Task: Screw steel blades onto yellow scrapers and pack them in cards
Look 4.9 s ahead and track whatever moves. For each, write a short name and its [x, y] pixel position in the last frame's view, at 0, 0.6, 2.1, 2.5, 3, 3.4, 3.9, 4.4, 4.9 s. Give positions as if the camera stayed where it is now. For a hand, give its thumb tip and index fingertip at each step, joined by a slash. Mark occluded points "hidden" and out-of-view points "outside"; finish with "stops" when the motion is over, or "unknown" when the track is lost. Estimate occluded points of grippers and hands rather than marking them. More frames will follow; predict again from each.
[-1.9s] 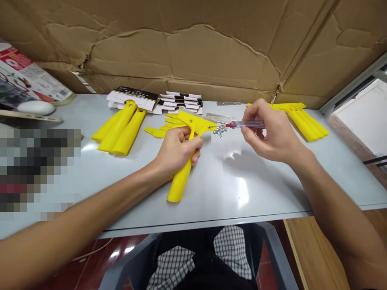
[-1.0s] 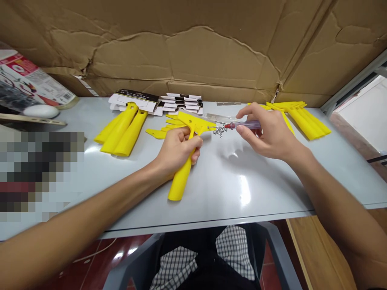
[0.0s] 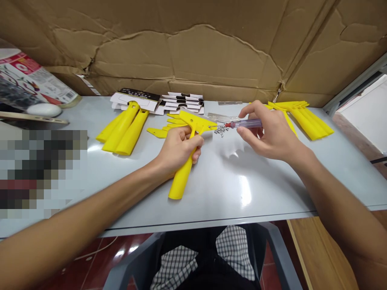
clear purple screwdriver with red collar: [238, 124] [236, 123] [239, 123] [236, 123] [236, 127] [235, 126] [235, 128] [239, 128] [236, 140]
right hand: [237, 129]/[240, 124] [236, 132]/[239, 125] [239, 131]/[243, 126] [237, 127]/[240, 127] [237, 127]/[243, 133] [236, 130]/[238, 130] [235, 131]/[240, 131] [236, 130]/[241, 133] [239, 144]/[232, 142]

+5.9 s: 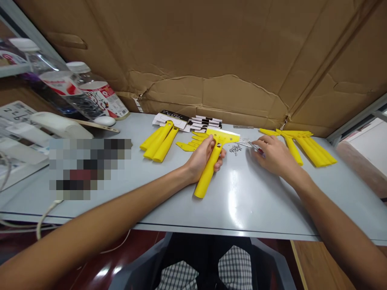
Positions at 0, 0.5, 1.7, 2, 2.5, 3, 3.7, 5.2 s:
yellow scraper with steel blade: [212, 161] [211, 155] [212, 169] [216, 171] [216, 171] [216, 171] [215, 169] [217, 157]
clear purple screwdriver with red collar: [256, 149] hidden [301, 161] stops
left hand: [218, 133]/[219, 147] [211, 128]/[219, 141] [233, 155]/[227, 152] [235, 159]/[228, 156] [238, 160]/[229, 157] [236, 162]/[228, 158] [234, 159]/[229, 154] [222, 163]/[233, 155]
right hand: [254, 152]/[252, 145] [244, 154]/[236, 150] [246, 146]/[243, 150] [237, 149]/[234, 154] [238, 149]/[236, 153] [238, 150]/[236, 154] [240, 150]/[237, 145] [243, 154]/[241, 156]

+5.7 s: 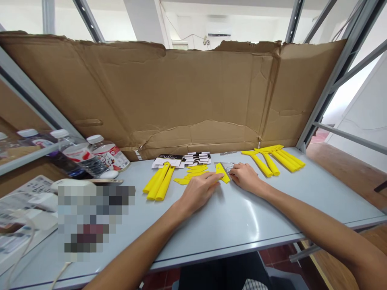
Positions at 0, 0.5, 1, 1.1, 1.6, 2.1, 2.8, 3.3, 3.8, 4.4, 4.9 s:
yellow scraper with steel blade: [213, 180] [207, 193] [211, 201] [211, 200] [211, 201] [211, 202] [211, 198] stops
clear purple screwdriver with red collar: [247, 171] [247, 171] [247, 171] [247, 171] [247, 171] [247, 171] [243, 168] [243, 166] [237, 170] stops
left hand: [217, 183]/[225, 177] [222, 178]/[216, 174] [228, 183]/[219, 180] [228, 184]/[220, 180] [230, 185]/[222, 182] [230, 185]/[222, 182] [227, 180]/[217, 178] [222, 177]/[212, 174] [224, 176]/[213, 174] stops
right hand: [232, 174]/[233, 179] [233, 168]/[232, 172] [226, 177]/[226, 179] [226, 177]/[226, 180] [227, 178]/[227, 180] [227, 179]/[227, 181] [237, 168]/[235, 168] [243, 168]/[238, 168] [234, 173]/[228, 174] stops

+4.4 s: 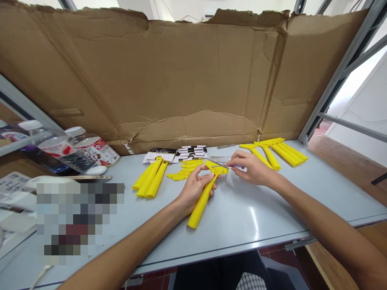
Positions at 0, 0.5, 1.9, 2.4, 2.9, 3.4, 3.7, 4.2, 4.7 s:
right hand: [232, 168]/[225, 169] [232, 168]/[227, 171] [237, 167]/[230, 172] [231, 169]/[232, 170] [232, 169]/[233, 172] [234, 169]/[233, 168] [233, 169]/[232, 171] [232, 169]/[229, 165] [232, 166]/[229, 172]

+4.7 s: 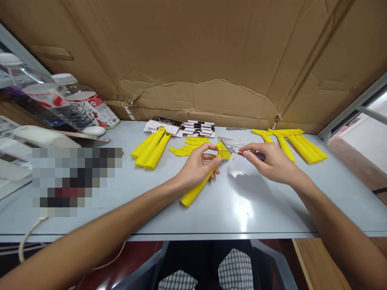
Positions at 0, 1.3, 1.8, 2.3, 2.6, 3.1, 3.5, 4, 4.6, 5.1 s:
left hand: [228, 158]/[218, 153] [220, 149]/[217, 145] [225, 155]/[217, 154] [225, 156]/[217, 155] [226, 157]/[219, 157] [227, 160]/[219, 159] [228, 161]/[219, 159] [227, 161]/[220, 159] [225, 161]/[219, 159] [228, 163]/[221, 160]
right hand: [244, 152]/[239, 157] [239, 154]/[236, 154] [243, 153]/[242, 155] [242, 153]/[240, 157] [243, 155]/[240, 159] [243, 156]/[240, 160] [242, 158]/[239, 168] [243, 159]/[241, 164] [243, 156]/[242, 163] [240, 157]/[244, 168]

